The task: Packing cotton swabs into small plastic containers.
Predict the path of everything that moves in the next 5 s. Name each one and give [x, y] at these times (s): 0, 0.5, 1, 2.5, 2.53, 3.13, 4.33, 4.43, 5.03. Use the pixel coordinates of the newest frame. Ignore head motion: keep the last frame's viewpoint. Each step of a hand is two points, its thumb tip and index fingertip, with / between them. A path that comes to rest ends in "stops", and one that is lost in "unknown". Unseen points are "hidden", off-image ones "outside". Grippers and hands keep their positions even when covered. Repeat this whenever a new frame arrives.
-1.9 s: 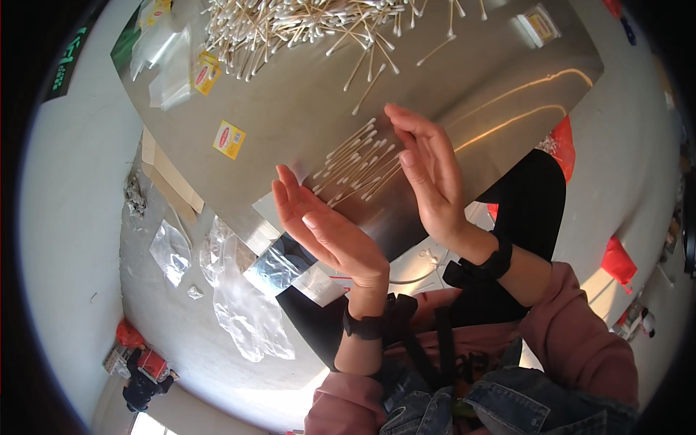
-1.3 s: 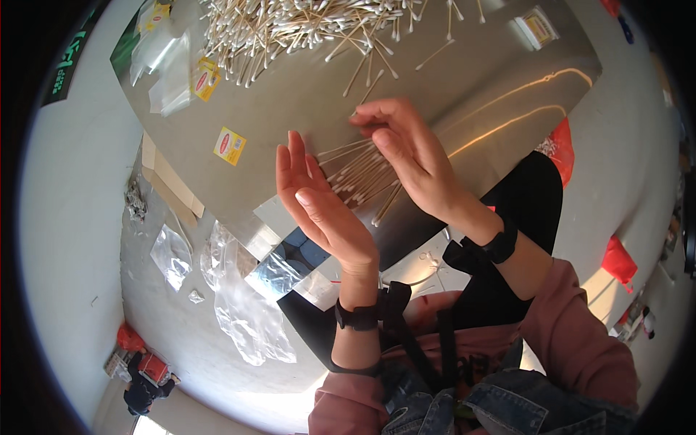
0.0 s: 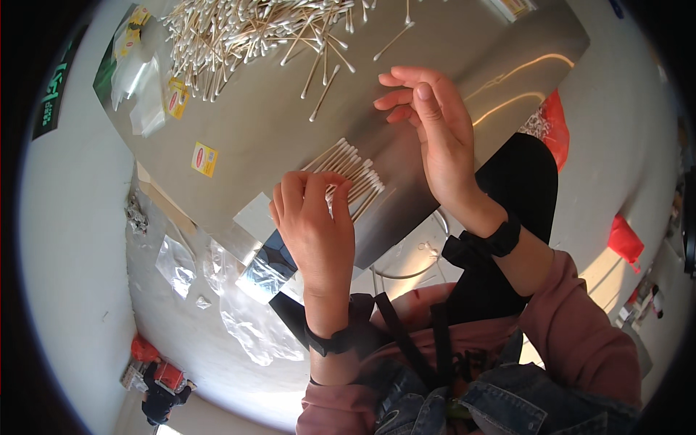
bunch of cotton swabs: [348, 177] [345, 184] [341, 181] [320, 169] [322, 170] hidden hidden hidden hidden
left hand: [345, 184]/[339, 184] [329, 191]/[325, 190] [331, 191]/[322, 194] [264, 198]/[245, 157] [267, 199]/[247, 157] unknown
right hand: [425, 84]/[396, 72] [365, 144]/[351, 134] [522, 100]/[512, 96] [354, 115]/[323, 100] [354, 120]/[323, 105] [398, 143]/[391, 155] [382, 148]/[378, 161] [383, 149]/[377, 162] [380, 142]/[370, 154]

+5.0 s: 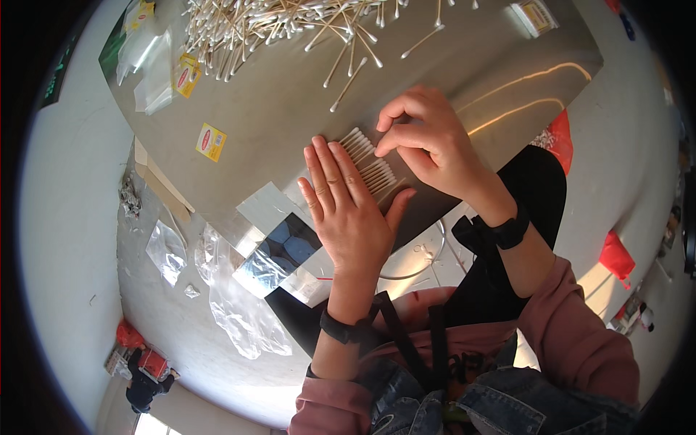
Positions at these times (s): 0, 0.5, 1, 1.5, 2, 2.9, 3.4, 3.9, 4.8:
bunch of cotton swabs: hidden hidden hidden [367, 169] [359, 195] [293, 238] [285, 247] [288, 246] [275, 265]
small clear plastic bag: [261, 271] [261, 271] [261, 271] [261, 271] [261, 271] [278, 259] stops
right hand: [398, 139]/[388, 150] [394, 136]/[382, 145] [394, 131]/[378, 139] [365, 130]/[363, 131] [347, 139]/[337, 96] [272, 202]/[244, 182] [261, 217]/[234, 198] [268, 213]/[237, 194] [255, 230]/[219, 215]

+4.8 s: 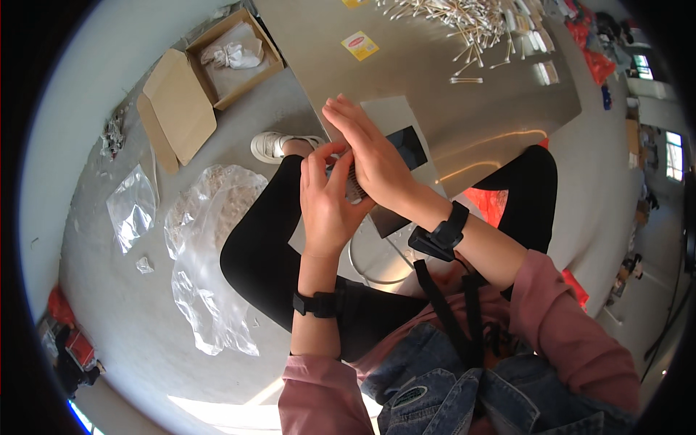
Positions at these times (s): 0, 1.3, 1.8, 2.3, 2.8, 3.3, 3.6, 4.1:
bunch of cotton swabs: [352, 185] [364, 174] [363, 172] [362, 175] [360, 176] [360, 174] [372, 173] [369, 175]
small clear plastic bag: [348, 185] [354, 178] [353, 174] [353, 177] [352, 177] [352, 176] [360, 176] [353, 178]
yellow label card: [360, 46] [395, 89] [396, 166] [383, 158] [374, 163] [362, 177] stops
left hand: [372, 189]/[355, 150] [352, 173]/[338, 177] [353, 172]/[340, 177] [354, 172]/[340, 176] [354, 171]/[341, 177] [353, 171]/[341, 173] [331, 164]/[326, 168] [319, 172]/[329, 177]
right hand: [348, 141]/[332, 106] [399, 91]/[402, 80] [385, 164]/[395, 160] [379, 160]/[395, 154] [381, 154]/[388, 155] [380, 176]/[383, 170] [406, 161]/[401, 143] [415, 145]/[391, 118]

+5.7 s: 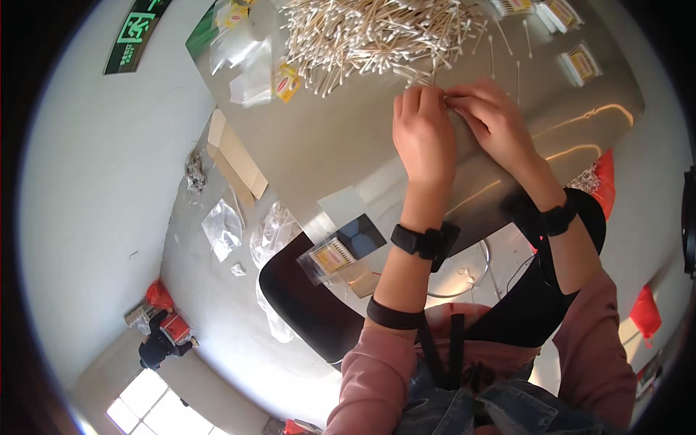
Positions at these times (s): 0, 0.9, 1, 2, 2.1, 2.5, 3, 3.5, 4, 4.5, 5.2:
bunch of cotton swabs: hidden [396, 171] [396, 171] [406, 157] [410, 155] [403, 167] [410, 176] [404, 188] [389, 186] [428, 177] [440, 189]
left hand: [437, 99]/[438, 96] [351, 264]/[329, 236] [351, 263]/[330, 236] [396, 159]/[376, 148] [393, 152]/[377, 142] [392, 176]/[391, 170] [366, 176]/[368, 156] [370, 193]/[368, 186] [344, 206]/[342, 203] [435, 183]/[397, 146] [464, 208]/[415, 163]
right hand: [463, 112]/[453, 103] [349, 238]/[337, 209] [347, 239]/[335, 210] [452, 147]/[443, 136] [451, 139]/[448, 133] [407, 142]/[394, 135] [441, 91]/[431, 86] [424, 185]/[406, 162] [418, 181]/[416, 178] [480, 118]/[486, 95] [460, 51]/[489, 40]

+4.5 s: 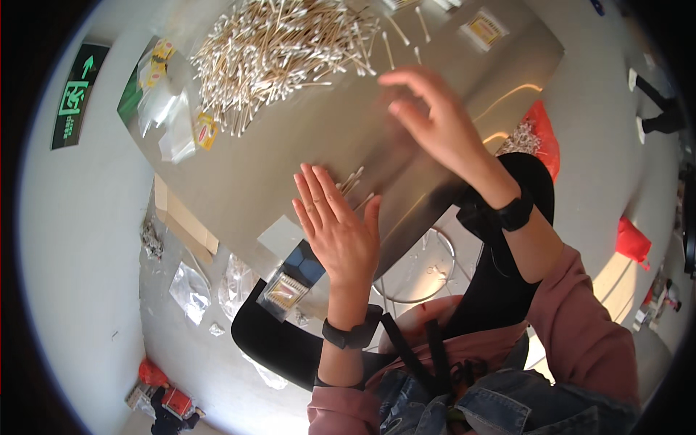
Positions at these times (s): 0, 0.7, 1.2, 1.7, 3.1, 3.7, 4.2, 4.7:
bunch of cotton swabs: [353, 187] [371, 195] [362, 201] [345, 189] [351, 185] [343, 184] [332, 198] [339, 168]
left hand: [364, 191]/[316, 165] [402, 206]/[340, 178] [379, 208]/[324, 187] [365, 200]/[312, 176] [384, 195]/[319, 167] [355, 180]/[297, 160] [284, 175]/[275, 163] [372, 176]/[301, 154]
right hand: [389, 114]/[387, 89] [359, 57]/[386, 37] [389, 124]/[387, 123] [354, 154]/[337, 149] [392, 124]/[390, 123] [366, 144]/[355, 140] [367, 141]/[356, 136] [363, 146]/[349, 137]

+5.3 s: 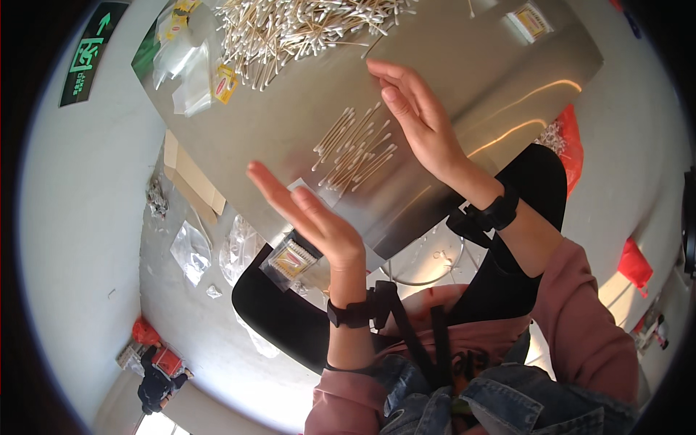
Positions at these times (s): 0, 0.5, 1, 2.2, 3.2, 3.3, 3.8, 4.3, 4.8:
bunch of cotton swabs: [353, 150] [346, 152] [350, 153] [355, 151] [367, 149] [357, 135] [349, 146] [344, 160] [353, 159]
left hand: [340, 174]/[275, 154] [271, 197]/[259, 159] [299, 164]/[285, 143] [369, 189]/[361, 187] [407, 159]/[347, 129] [416, 156]/[339, 121] [288, 188]/[257, 163] [266, 171]/[269, 124] [274, 198]/[271, 144]
right hand: [380, 97]/[370, 74] [345, 108]/[331, 83] [359, 108]/[344, 89] [408, 116]/[400, 93] [399, 104]/[394, 87] [398, 103]/[392, 87] [386, 110]/[366, 90] [341, 118]/[324, 97] [377, 119]/[349, 91]

